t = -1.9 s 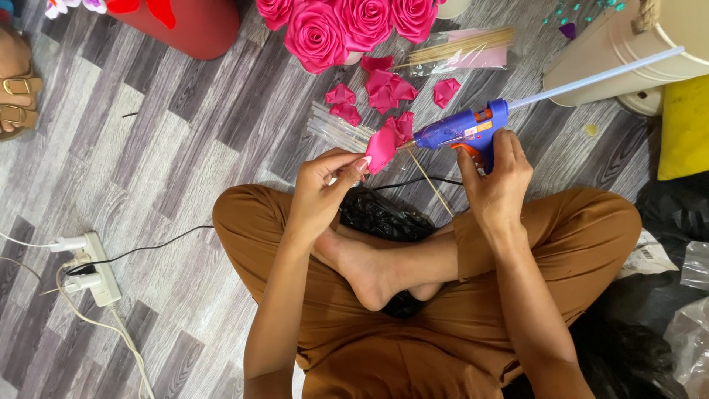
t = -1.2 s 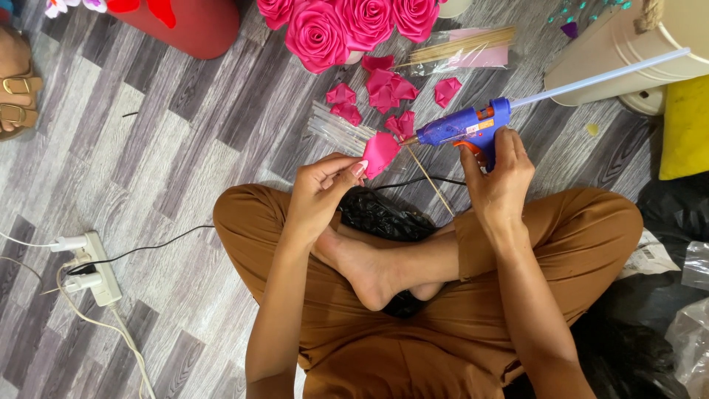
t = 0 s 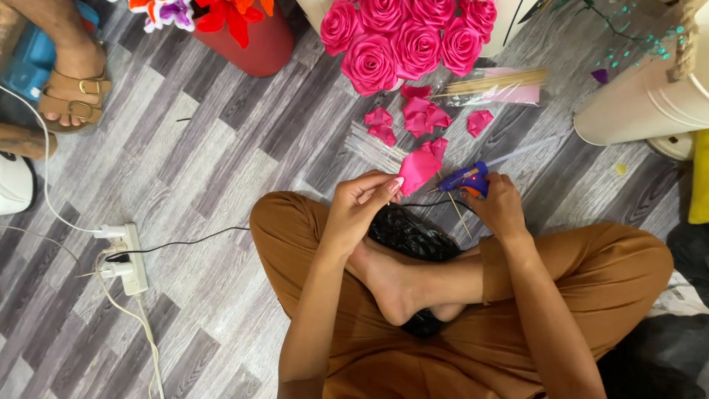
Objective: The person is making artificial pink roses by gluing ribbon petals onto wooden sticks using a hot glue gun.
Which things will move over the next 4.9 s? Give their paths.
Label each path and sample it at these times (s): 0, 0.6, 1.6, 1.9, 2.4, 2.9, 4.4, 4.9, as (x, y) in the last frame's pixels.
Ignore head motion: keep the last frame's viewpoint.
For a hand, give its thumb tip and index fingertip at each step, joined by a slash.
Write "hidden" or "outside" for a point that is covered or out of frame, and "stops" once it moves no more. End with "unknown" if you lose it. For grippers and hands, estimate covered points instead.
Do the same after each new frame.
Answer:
pink ribbon rose on a wooden stick: (435, 149) (435, 149) (435, 149) (435, 149) (435, 149) (428, 150) (440, 144) (436, 124)
pink ribbon petal: (419, 171) (378, 168) (420, 195) (423, 193) (379, 172) (369, 170) (396, 176) (406, 190)
left hand: (397, 185)/(405, 180) (360, 186)/(369, 183) (398, 209)/(405, 203) (415, 203)/(423, 190) (370, 176)/(377, 173) (363, 177)/(366, 169) (383, 182)/(391, 179) (395, 193)/(406, 192)
right hand: (465, 196)/(487, 178) (472, 199)/(491, 184) (423, 185)/(416, 180) (418, 190)/(416, 185) (443, 181)/(449, 178) (436, 183)/(441, 179) (451, 187)/(442, 180) (461, 173)/(459, 161)

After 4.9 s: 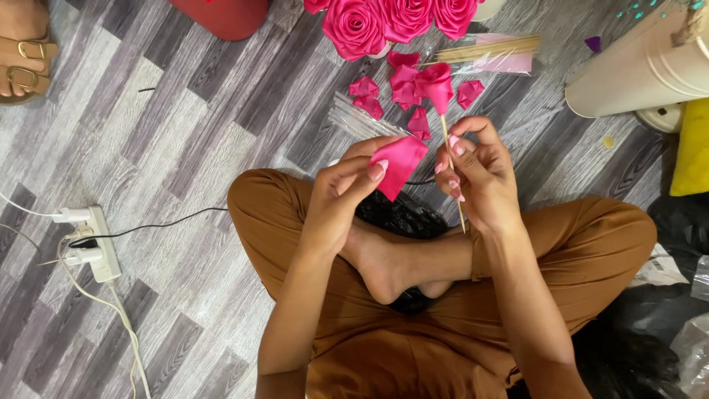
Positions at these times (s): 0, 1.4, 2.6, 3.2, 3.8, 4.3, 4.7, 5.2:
pink ribbon rose on a wooden stick: (438, 86) (472, 167) hidden (499, 251) (509, 284) (504, 300) (515, 317) (496, 282)
pink ribbon petal: (399, 164) (456, 202) (451, 284) (452, 308) (446, 315) (436, 315) (436, 323) (439, 296)
left hand: (386, 168)/(398, 167) (441, 207)/(452, 199) (427, 223)/(449, 208) (467, 264)/(460, 254) (476, 258)/(449, 279) (473, 257)/(448, 278) (449, 242)/(430, 273) (406, 227)/(409, 252)
right hand: (456, 146)/(453, 132) (446, 200)/(423, 207) (494, 279)/(496, 273) (502, 311)/(513, 306) (505, 310)/(515, 306) (504, 312)/(520, 310) (515, 321)/(530, 309) (505, 268)/(467, 244)

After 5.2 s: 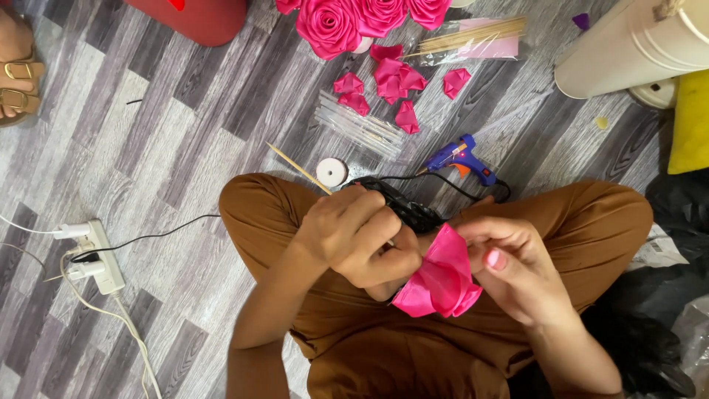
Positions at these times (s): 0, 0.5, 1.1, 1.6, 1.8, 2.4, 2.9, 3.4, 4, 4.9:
pink ribbon rose on a wooden stick: (443, 282) (433, 262) (430, 258) (433, 268) (435, 274) (432, 269) (432, 266) (437, 269) (430, 272) (441, 230)
pink ribbon petal: (423, 290) (414, 272) (413, 266) (414, 271) (415, 275) (414, 270) hidden hidden hidden hidden
left hand: (384, 223)/(390, 248) (393, 238)/(382, 234) (392, 209)/(381, 227) (414, 231)/(401, 230) (394, 252)/(409, 243) (424, 249)/(407, 244) (413, 258)/(415, 243) (415, 261)/(421, 250) (413, 259)/(418, 254) (433, 239)/(439, 211)
right hand: (490, 258)/(453, 236) (455, 243)/(444, 227) (458, 241)/(436, 230) (459, 256)/(433, 250) (469, 290)/(440, 261) (456, 296)/(448, 269) (453, 295)/(443, 279) (464, 308)/(447, 292) (455, 312)/(443, 304) (453, 251)/(467, 229)

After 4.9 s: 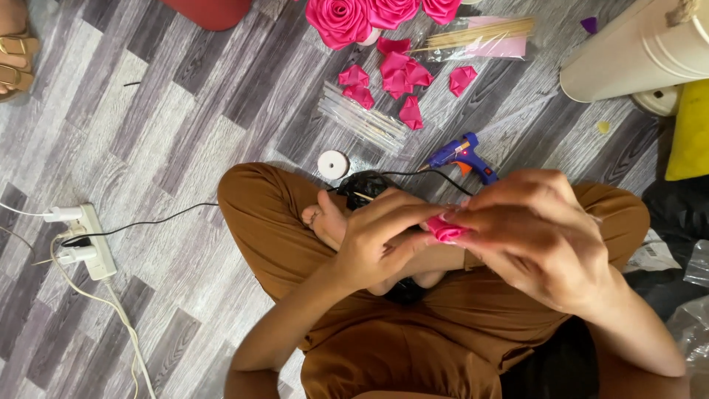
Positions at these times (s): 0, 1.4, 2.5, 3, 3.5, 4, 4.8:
pink ribbon rose on a wooden stick: (445, 229) (450, 234) (425, 211) (305, 172) (314, 149) (307, 146) (400, 90)
pink ribbon petal: (410, 112) (410, 112) (410, 112) (410, 112) (404, 107) (392, 95) (398, 104)
left hand: (436, 238)/(443, 210) (431, 223)/(446, 213) (424, 205)/(426, 205) (332, 178)/(359, 178) (341, 172)/(374, 171) (336, 170)/(364, 170) (408, 132)/(402, 114)
right hand: (457, 251)/(473, 229) (449, 278)/(470, 193) (436, 245)/(443, 162) (416, 133)/(415, 108) (418, 115)/(409, 98) (405, 104)/(405, 87) (412, 112)/(423, 85)

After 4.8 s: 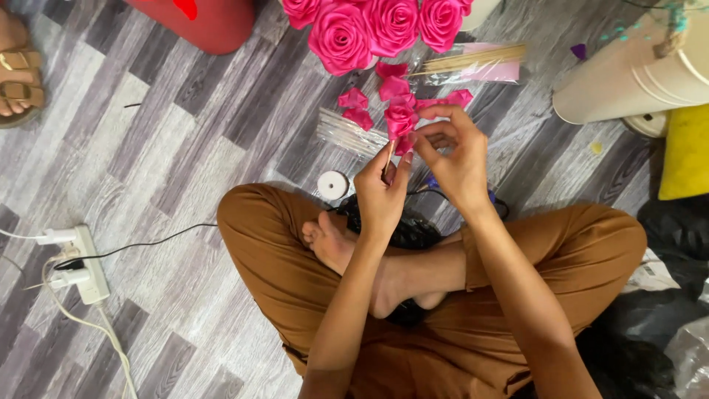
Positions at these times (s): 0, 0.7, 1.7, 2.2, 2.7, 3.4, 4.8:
blue hot glue gun: (441, 184) (441, 184) (480, 164) (464, 160) (466, 158) (471, 159) (489, 153)
pink ribbon rose on a wooden stick: (400, 117) (386, 140) (329, 141) (361, 156) (371, 155) (374, 157) (358, 165)
pink ribbon petal: (405, 143) (438, 165) (366, 186) (372, 234) (368, 239) (383, 229) (407, 210)
left hand: (409, 157)/(403, 140) (403, 171)/(404, 164) (346, 177)/(353, 168) (365, 183)/(367, 204) (370, 181)/(360, 215) (372, 182)/(359, 217) (367, 188)/(355, 224)
right hand: (413, 139)/(423, 114) (429, 155)/(430, 151) (471, 184)/(483, 172) (451, 181)/(489, 164) (454, 177)/(492, 158) (460, 175)/(497, 159) (476, 173)/(516, 155)

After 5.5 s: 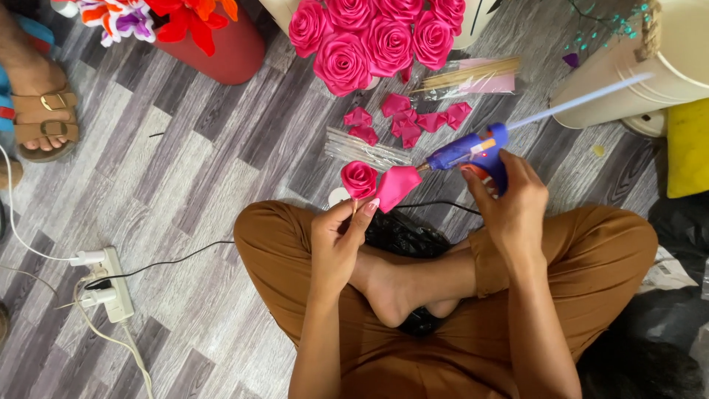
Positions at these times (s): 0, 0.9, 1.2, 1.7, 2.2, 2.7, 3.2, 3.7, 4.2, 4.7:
blue hot glue gun: (474, 150) (467, 171) stops
pink ribbon rose on a wooden stick: (358, 180) (407, 176) (437, 185) (421, 199) (440, 231) (460, 268) (459, 281) (465, 294) (471, 300) (473, 299)
pink ribbon petal: (397, 186) (476, 210) (505, 226) (531, 233) (458, 287) (447, 315) (446, 317) (450, 323) (450, 327) (447, 321)
left hand: (371, 205)/(378, 221) (437, 220)/(438, 236) (464, 234)/(451, 256) (422, 233)/(447, 221) (445, 274)/(446, 268) (443, 257)/(454, 253) (458, 262)/(460, 260) (467, 270)/(467, 264) (471, 268)/(472, 268) (485, 274)/(474, 262)
right hand: (463, 172)/(496, 155) (446, 207)/(428, 190) (488, 218)/(467, 210) (536, 228)/(536, 214) (496, 290)/(498, 283) (488, 320)/(492, 308) (486, 328)/(493, 309) (496, 338)/(502, 316) (496, 339)/(509, 329) (507, 346)/(508, 319)

